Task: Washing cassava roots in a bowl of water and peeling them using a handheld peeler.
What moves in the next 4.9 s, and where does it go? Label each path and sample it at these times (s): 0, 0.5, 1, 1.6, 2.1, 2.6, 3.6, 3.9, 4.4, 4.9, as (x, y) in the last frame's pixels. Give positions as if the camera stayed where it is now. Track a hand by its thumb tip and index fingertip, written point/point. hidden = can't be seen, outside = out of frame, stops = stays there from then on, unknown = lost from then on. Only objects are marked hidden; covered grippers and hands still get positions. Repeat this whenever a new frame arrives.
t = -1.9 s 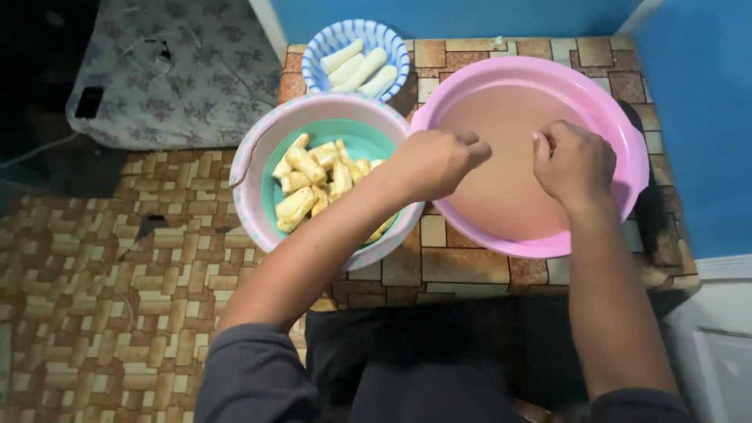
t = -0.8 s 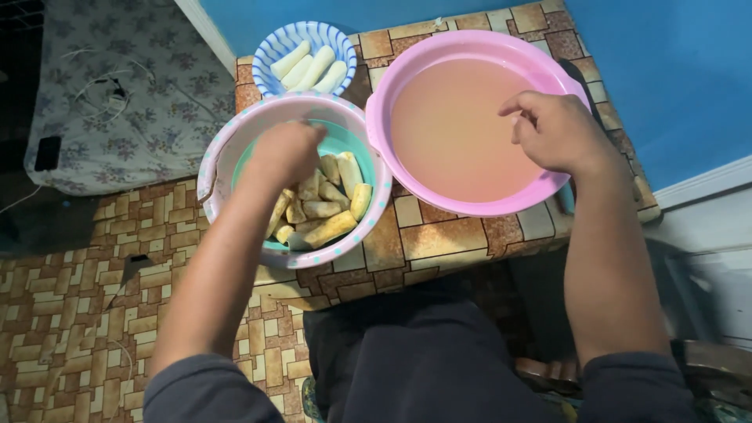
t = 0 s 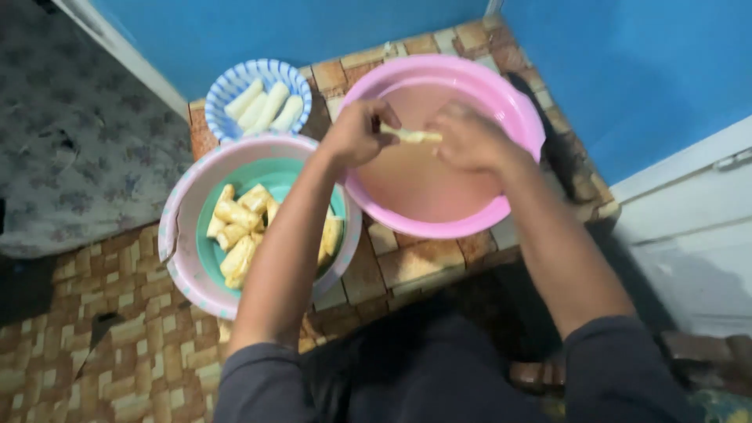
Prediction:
slender peeled cassava piece: (410, 135) (407, 160) (411, 159) (410, 156) (412, 149) (413, 145) (411, 140) (413, 145) (413, 146) (415, 152)
left hand: (395, 138)/(400, 124) (390, 173)/(402, 143) (386, 169)/(388, 161) (389, 169)/(391, 160) (391, 163)/(391, 152) (391, 159)/(392, 149) (393, 157)/(390, 148) (390, 157)/(390, 149) (391, 157)/(391, 149) (391, 160)/(399, 144)
right hand: (430, 150)/(429, 119) (423, 165)/(430, 169) (424, 167)/(426, 166) (421, 154)/(428, 163) (420, 141)/(433, 152) (423, 137)/(434, 154) (418, 142)/(417, 133) (428, 137)/(433, 142) (426, 154)/(430, 152) (420, 142)/(433, 159)

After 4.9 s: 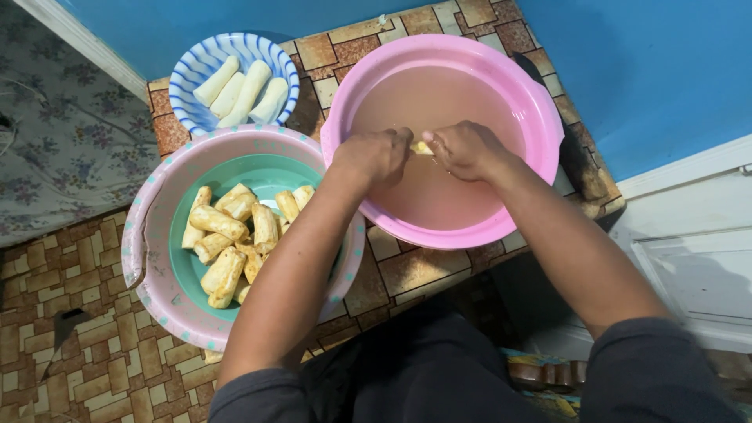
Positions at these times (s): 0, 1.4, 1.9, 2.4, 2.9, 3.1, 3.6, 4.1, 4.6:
right hand: (427, 137)/(440, 155) (429, 129)/(441, 154) (432, 131)/(435, 138) (430, 147)/(422, 139) (424, 144)/(438, 150) (427, 131)/(439, 153) (430, 144)/(435, 142) stops

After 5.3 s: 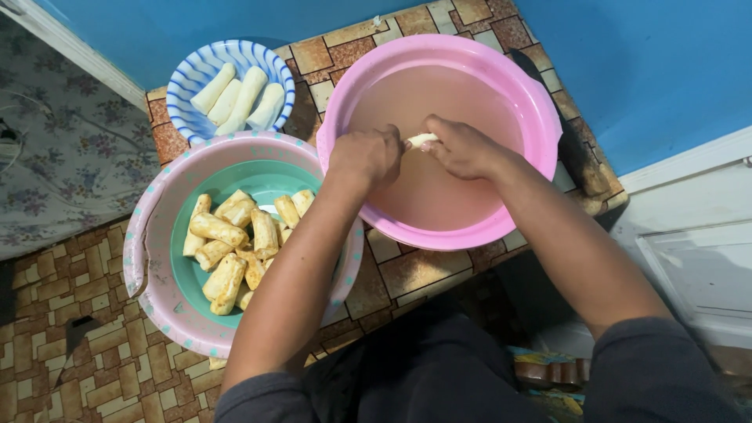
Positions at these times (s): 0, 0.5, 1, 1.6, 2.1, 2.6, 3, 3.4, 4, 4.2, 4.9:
left hand: (398, 146)/(388, 138) (391, 155)/(389, 131) (391, 154)/(386, 135) (393, 147)/(391, 135) (399, 147)/(398, 136) (402, 144)/(398, 141) (410, 149)/(403, 145) (395, 149)/(391, 139) (392, 155)/(391, 149) (395, 155)/(391, 148) (397, 161)/(400, 148)
right hand: (424, 147)/(428, 141) (426, 140)/(430, 136) (438, 123)/(438, 120) (422, 147)/(425, 141) (421, 141)/(442, 143) (423, 133)/(446, 147) (425, 132)/(442, 141) (432, 116)/(441, 127) (424, 138)/(434, 150) (425, 140)/(440, 158) (415, 161)/(423, 155)

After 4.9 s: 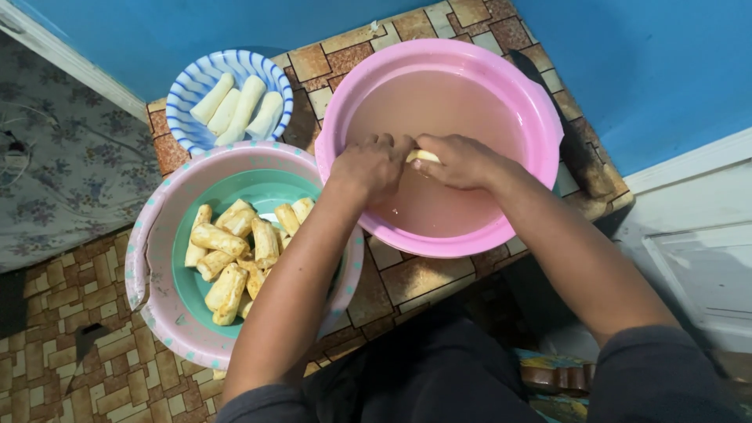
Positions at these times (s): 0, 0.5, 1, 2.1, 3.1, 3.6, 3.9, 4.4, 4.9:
slender peeled cassava piece: (417, 155) (415, 152) (415, 155) (411, 154) (410, 151) (409, 128) (418, 139) (409, 151) (409, 153)
left hand: (396, 167)/(398, 154) (396, 169)/(396, 152) (399, 165)/(399, 154) (395, 167)/(395, 153) (395, 163)/(400, 146) (400, 132)/(400, 115) (404, 131)/(389, 135) (392, 161)/(391, 150) (393, 161)/(392, 150)
right hand: (413, 167)/(422, 160) (411, 159)/(422, 157) (416, 140)/(433, 153) (418, 145)/(426, 152) (423, 153)/(429, 152) (457, 103)/(452, 101) (416, 152)/(419, 140) (420, 152)/(420, 151) (422, 149)/(431, 155)

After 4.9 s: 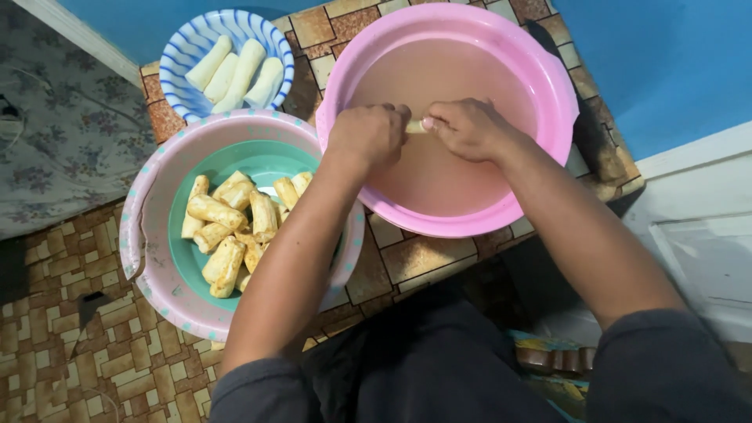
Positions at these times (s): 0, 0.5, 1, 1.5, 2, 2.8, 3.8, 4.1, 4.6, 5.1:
slender peeled cassava piece: (416, 127) (418, 128) (418, 126) (417, 125) (417, 129) (419, 128) (421, 135) (421, 132) (433, 125) (424, 109)
left hand: (399, 135)/(398, 123) (405, 137)/(398, 127) (401, 133)/(399, 125) (400, 132)/(396, 127) (404, 140)/(402, 120) (405, 140)/(408, 116) (402, 150)/(408, 124) (404, 146)/(413, 115) (404, 136)/(398, 119) (408, 105)/(396, 108)
right hand: (430, 123)/(440, 129) (430, 122)/(436, 131) (431, 124)/(427, 129) (429, 124)/(436, 131) (431, 124)/(433, 130) (427, 125)/(430, 131) (432, 122)/(441, 131) (429, 112)/(441, 129) (464, 83)/(461, 72) (431, 114)/(434, 107)

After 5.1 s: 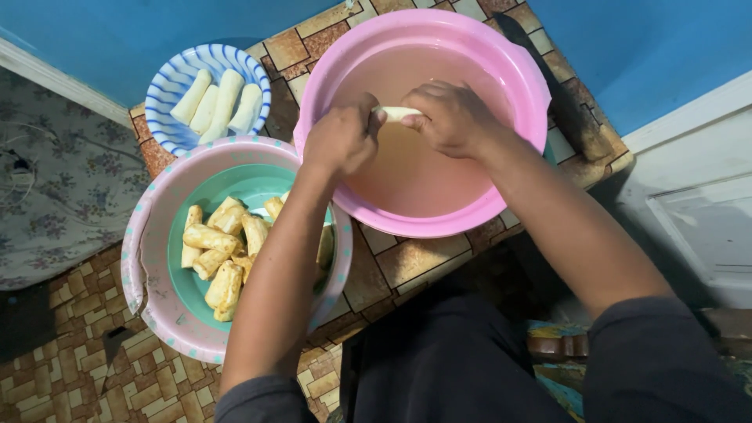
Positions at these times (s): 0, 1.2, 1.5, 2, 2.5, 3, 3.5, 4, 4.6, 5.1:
slender peeled cassava piece: (397, 114) (398, 117) (399, 116) (396, 115) (399, 123) (408, 96) (399, 116) (401, 121) (403, 131) (401, 109)
left hand: (379, 113)/(370, 117) (375, 96)/(371, 133) (371, 95)/(373, 136) (366, 93)/(369, 134) (373, 141)/(377, 119) (351, 108)/(360, 85) (394, 104)/(382, 120) (402, 134)/(389, 127) (390, 150)/(390, 131) (366, 127)/(390, 85)
right hand: (404, 118)/(408, 111) (396, 127)/(413, 117) (396, 128)/(406, 114) (395, 130)/(405, 113) (401, 129)/(414, 120) (419, 101)/(419, 98) (401, 119)/(416, 125) (411, 107)/(421, 116) (410, 117)/(418, 120) (421, 92)/(422, 97)

